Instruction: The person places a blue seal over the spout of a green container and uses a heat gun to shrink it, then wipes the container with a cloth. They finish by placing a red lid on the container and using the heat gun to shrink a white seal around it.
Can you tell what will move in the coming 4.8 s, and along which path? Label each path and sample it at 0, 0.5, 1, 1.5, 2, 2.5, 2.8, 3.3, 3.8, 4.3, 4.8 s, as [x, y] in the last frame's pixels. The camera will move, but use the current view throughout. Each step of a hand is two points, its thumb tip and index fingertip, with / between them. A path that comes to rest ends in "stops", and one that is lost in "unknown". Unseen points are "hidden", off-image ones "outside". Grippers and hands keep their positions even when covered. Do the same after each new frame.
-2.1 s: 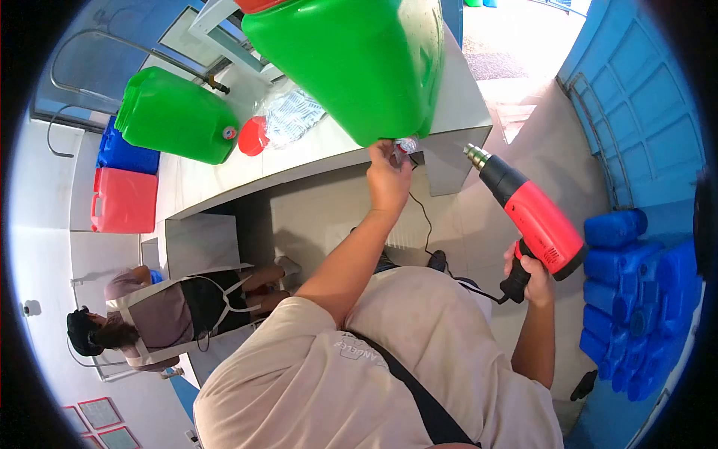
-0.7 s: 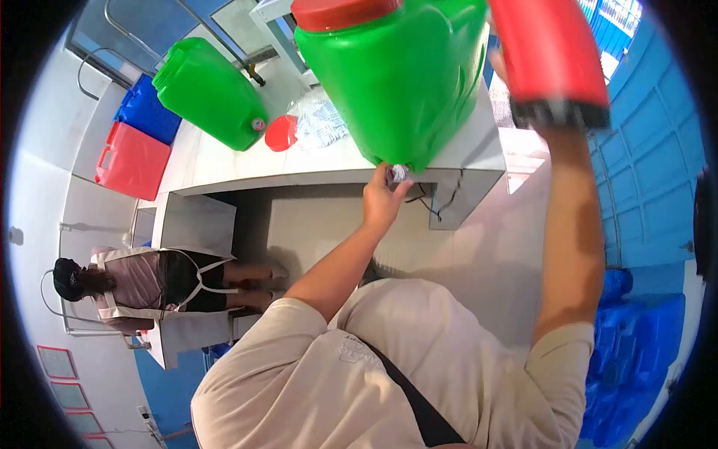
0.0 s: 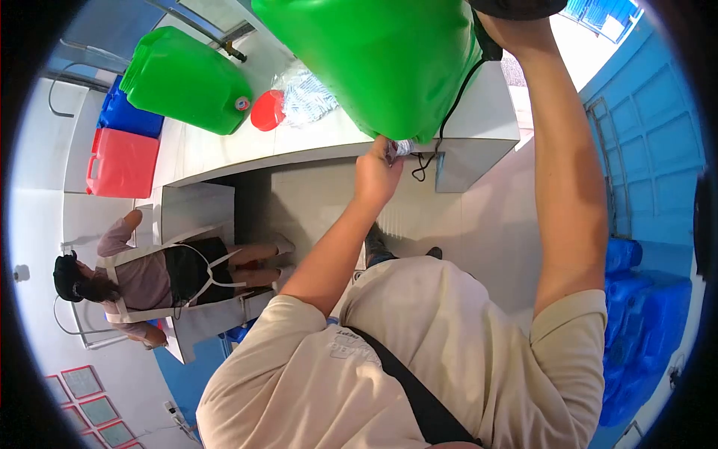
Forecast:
red and black heat gun: [510, 9] [498, 20] [494, 17] outside outside [663, 93] [634, 171] [625, 173] [614, 140] [614, 181] [590, 165]
white printed shrink seal: [402, 147] [402, 149] [404, 147] [404, 148] [410, 193] [308, 51] [381, 31] [404, 31] stops
yellow valve handle: hidden hidden hidden hidden hidden [226, 45] [226, 45] [226, 45] [225, 43] [240, 49] [240, 49]
left hand: [402, 156]/[390, 134] [416, 153]/[398, 135] [418, 150]/[400, 134] [396, 153]/[383, 140] [392, 187]/[398, 179] [305, 56]/[303, 50] [372, 38]/[376, 29] [386, 40]/[389, 35] [239, 36]/[226, 35] [266, 57]/[267, 47] [293, 77]/[301, 71]
right hand: outside outside outside outside outside [601, 95]/[600, 80] [554, 177]/[569, 148] [556, 168]/[566, 152] [552, 140]/[590, 127] [531, 166]/[585, 148] [521, 150]/[567, 129]

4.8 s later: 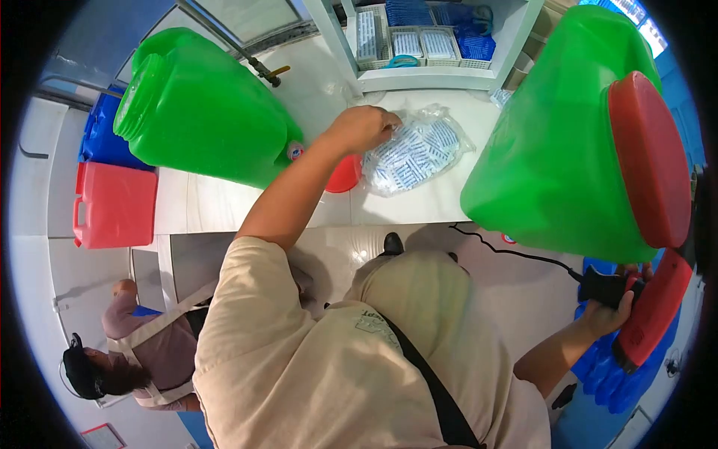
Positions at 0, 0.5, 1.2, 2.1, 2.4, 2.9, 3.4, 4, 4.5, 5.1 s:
red and black heat gun: [655, 303] [630, 329] [630, 329] [587, 345] [591, 338] [589, 330] [569, 315] [557, 317] [560, 331] [564, 328]
white printed shrink seal: hidden [382, 123] [372, 108] [579, 351] [573, 354] [555, 346] [542, 334] [518, 292] [518, 260] [521, 254]
left hand: [388, 135]/[395, 126] [385, 129]/[383, 114] [357, 108]/[355, 98] [571, 346]/[567, 336] [569, 348]/[570, 331] [546, 329]/[544, 324] [532, 323]/[531, 319] [508, 283]/[505, 277] [509, 255]/[498, 246] [515, 252]/[501, 235]
right hand: [631, 293]/[646, 263] [602, 317]/[624, 291] [602, 331]/[619, 302] [549, 352]/[571, 342] [555, 341]/[574, 329] [551, 340]/[559, 333] [531, 332]/[543, 317] [528, 335]/[539, 319] [537, 346]/[547, 336] [541, 351]/[548, 341]

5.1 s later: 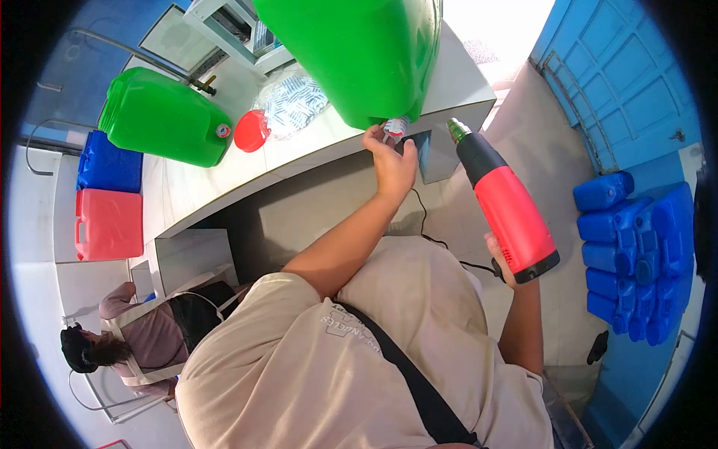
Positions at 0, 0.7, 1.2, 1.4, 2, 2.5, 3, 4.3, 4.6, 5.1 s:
red and black heat gun: [506, 204] [493, 183] [492, 188] [538, 198] [617, 193] outside outside outside stops
green container with red lid: [357, 54] [357, 54] [357, 54] [357, 54] outside outside stops
pink cloth: hidden hidden hidden hidden outside outside outside [195, 36] [186, 64] [189, 82]
left hand: [406, 140]/[378, 125] [389, 147]/[376, 128] [393, 143]/[378, 134] [364, 129]/[315, 109] [445, 95]/[378, 57] [247, 134]/[223, 124] [248, 160]/[238, 137] [132, 39]/[136, 37] [130, 67]/[133, 69] [129, 83]/[136, 81]
right hand: [486, 242]/[492, 228] [486, 214]/[484, 198] [483, 221]/[479, 201] [530, 236]/[516, 200] [588, 286]/[558, 215] [225, 35]/[238, 22] outside [136, 19]/[149, 22] [153, 46]/[163, 53] [171, 59]/[180, 64]

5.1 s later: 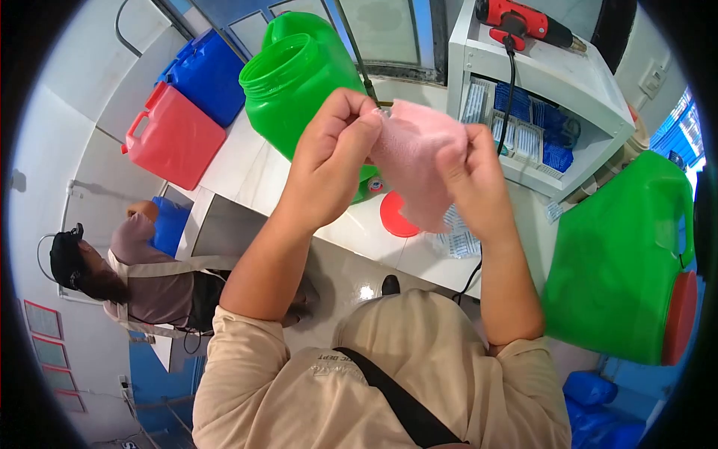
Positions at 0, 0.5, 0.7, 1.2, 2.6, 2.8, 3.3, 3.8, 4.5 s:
pink cloth: [417, 157] [368, 211] [389, 246] [369, 203] [425, 217] [417, 204] [385, 213] [380, 104] [383, 129]
left hand: [369, 115]/[380, 119] [333, 137]/[342, 128] [351, 244]/[332, 181] [289, 202]/[328, 189] [385, 225]/[389, 205] [350, 205]/[351, 198] [379, 195]/[384, 190] [241, 105]/[212, 80] [229, 108]/[217, 81]
right hand: [448, 141]/[443, 148] [424, 238]/[424, 194] [432, 258]/[425, 233] [427, 212]/[411, 180] [423, 196]/[422, 178] [466, 207]/[471, 184] [376, 258]/[379, 247] [391, 111]/[368, 91] [375, 102]/[362, 116]

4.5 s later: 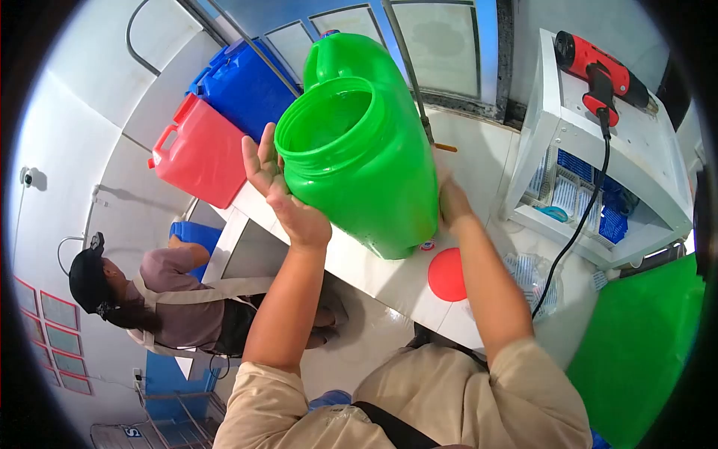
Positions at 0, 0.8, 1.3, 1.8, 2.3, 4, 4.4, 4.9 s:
pink cloth: [442, 185] [435, 162] [329, 33] [389, 97] [332, 181] [403, 82] [425, 104] [461, 240]
right hand: [440, 160]/[421, 169] [447, 143]/[430, 129] [337, 34]/[323, 35] [404, 100]/[388, 75] [310, 226]/[285, 200] [383, 97]/[383, 62] [390, 100]/[391, 88] [496, 218]/[465, 199]

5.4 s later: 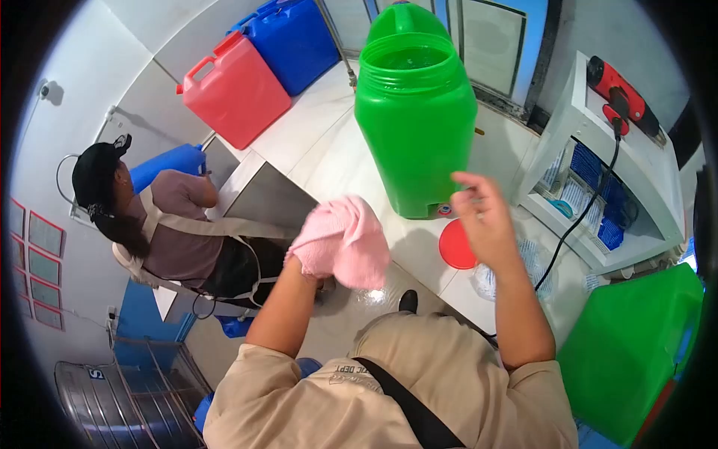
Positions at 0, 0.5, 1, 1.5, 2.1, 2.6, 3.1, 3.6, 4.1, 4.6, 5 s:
pink cloth: [342, 241] [390, 103] [367, 121] [367, 116] [374, 172] [381, 232] [650, 178] [659, 171] stops
round red lid: [459, 244] [459, 244] [459, 244] [459, 244] [459, 244] [459, 244] [472, 244] [465, 245] [398, 48] stops
left hand: [358, 223]/[356, 215] [406, 107]/[358, 73] [344, 54]/[369, 49] [363, 76]/[384, 77] [398, 44]/[408, 45] [394, 214]/[402, 209] [486, 267]/[495, 212] [468, 283]/[498, 217] [444, 71]/[437, 12] [465, 69]/[425, 27] [460, 76]/[426, 29]
right hand: [454, 197]/[456, 179] [459, 127]/[477, 98] [458, 131]/[477, 99] [460, 130]/[475, 97] [451, 131]/[479, 100] [467, 238]/[470, 215] [677, 187]/[683, 174] [625, 217]/[626, 206] [544, 170]/[548, 166] [572, 141]/[574, 143] [587, 158]/[588, 152]

